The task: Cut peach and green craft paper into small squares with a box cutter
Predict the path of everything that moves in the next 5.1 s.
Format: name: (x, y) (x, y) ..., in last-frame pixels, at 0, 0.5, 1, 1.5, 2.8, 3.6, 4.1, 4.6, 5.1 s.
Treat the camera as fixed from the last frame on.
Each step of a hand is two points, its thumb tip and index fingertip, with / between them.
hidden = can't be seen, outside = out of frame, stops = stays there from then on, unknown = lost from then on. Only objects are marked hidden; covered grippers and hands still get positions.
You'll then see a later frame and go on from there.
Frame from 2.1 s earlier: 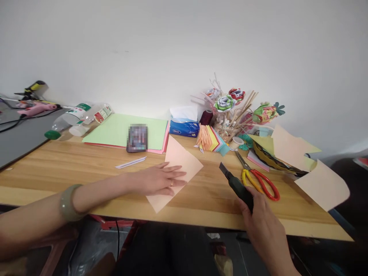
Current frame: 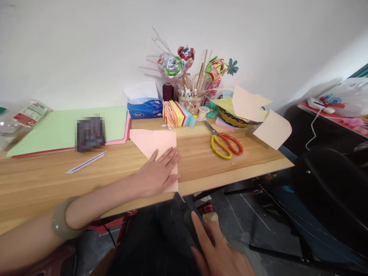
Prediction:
dark green box cutter: (189, 215) (189, 214) (186, 207) (184, 202) (183, 185) (182, 179) (181, 172) (180, 165) (180, 161)
left hand: (179, 176)/(179, 155) (179, 175)/(179, 155) (177, 173)/(179, 155) (173, 171)/(177, 154) (170, 157)/(175, 145) (170, 157)/(174, 145) (171, 157)/(175, 144) (171, 157)/(174, 144) (171, 144)/(174, 139)
right hand: (200, 241)/(191, 215) (201, 241)/(191, 212) (197, 228)/(190, 201) (193, 223)/(187, 196) (193, 201)/(186, 180) (193, 195)/(184, 176) (192, 188)/(183, 168) (189, 177)/(183, 160) (188, 173)/(183, 157)

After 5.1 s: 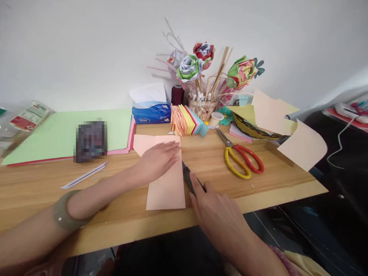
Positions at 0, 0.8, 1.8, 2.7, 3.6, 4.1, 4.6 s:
dark green box cutter: (189, 179) (188, 175) (186, 160) (185, 154) (225, 150) (223, 160) (223, 160)
folded peach craft paper: (163, 167) hidden (163, 169) (163, 169) (162, 177) (166, 172) (163, 182)
peach paper strip: hidden hidden hidden hidden hidden (179, 230) outside
right hand: (198, 197)/(192, 174) (195, 192)/(190, 170) (192, 172)/(190, 156) (192, 162)/(189, 148) (224, 159)/(226, 144) (193, 259)/(176, 235) outside

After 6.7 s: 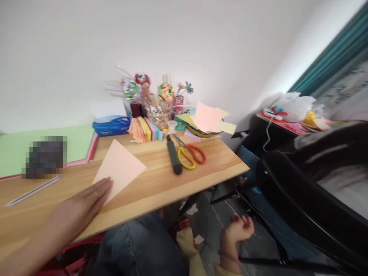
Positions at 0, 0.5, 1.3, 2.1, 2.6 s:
folded peach craft paper: (115, 172) (116, 178) (106, 173) (102, 200) (103, 203)
left hand: (107, 197)/(111, 182) (111, 215)/(111, 190) (122, 216)/(104, 177) (97, 218)/(110, 188) (112, 187)/(120, 163)
right hand: (245, 208)/(250, 207) (145, 192)/(138, 179) (117, 192)/(120, 164) (115, 224)/(99, 221) (125, 233)/(106, 224)

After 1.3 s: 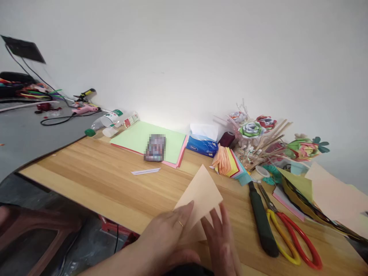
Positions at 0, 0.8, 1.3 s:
folded peach craft paper: (198, 201) (181, 222) (184, 229)
left hand: (194, 261)/(194, 203) (181, 247)/(196, 220) (195, 218)/(202, 191)
right hand: (216, 243)/(221, 206) (180, 258)/(170, 240) outside/(184, 260)

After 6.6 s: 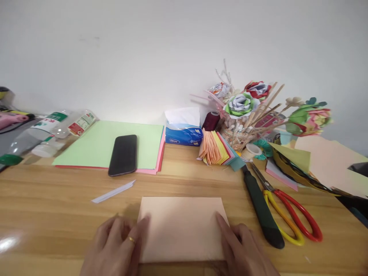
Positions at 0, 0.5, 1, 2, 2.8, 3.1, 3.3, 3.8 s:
folded peach craft paper: (182, 229) (181, 228) (184, 233) (180, 242) (177, 248) outside outside outside
left hand: (131, 235)/(145, 215) (151, 234)/(180, 233) (150, 233)/(175, 223) outside outside/(132, 261) outside outside outside/(159, 221)
right hand: (230, 239)/(217, 215) (228, 243)/(220, 221) outside/(205, 258) outside/(223, 261) outside/(226, 271) outside outside outside

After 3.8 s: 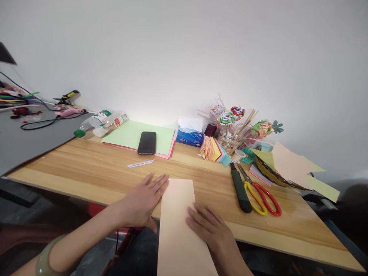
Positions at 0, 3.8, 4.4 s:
folded peach craft paper: (181, 228) (184, 191) (185, 187)
left hand: (155, 225)/(171, 185) (171, 182)/(174, 180) (173, 185)/(178, 183)
right hand: (198, 233)/(186, 221) (198, 199)/(190, 187) (192, 195)/(188, 184)

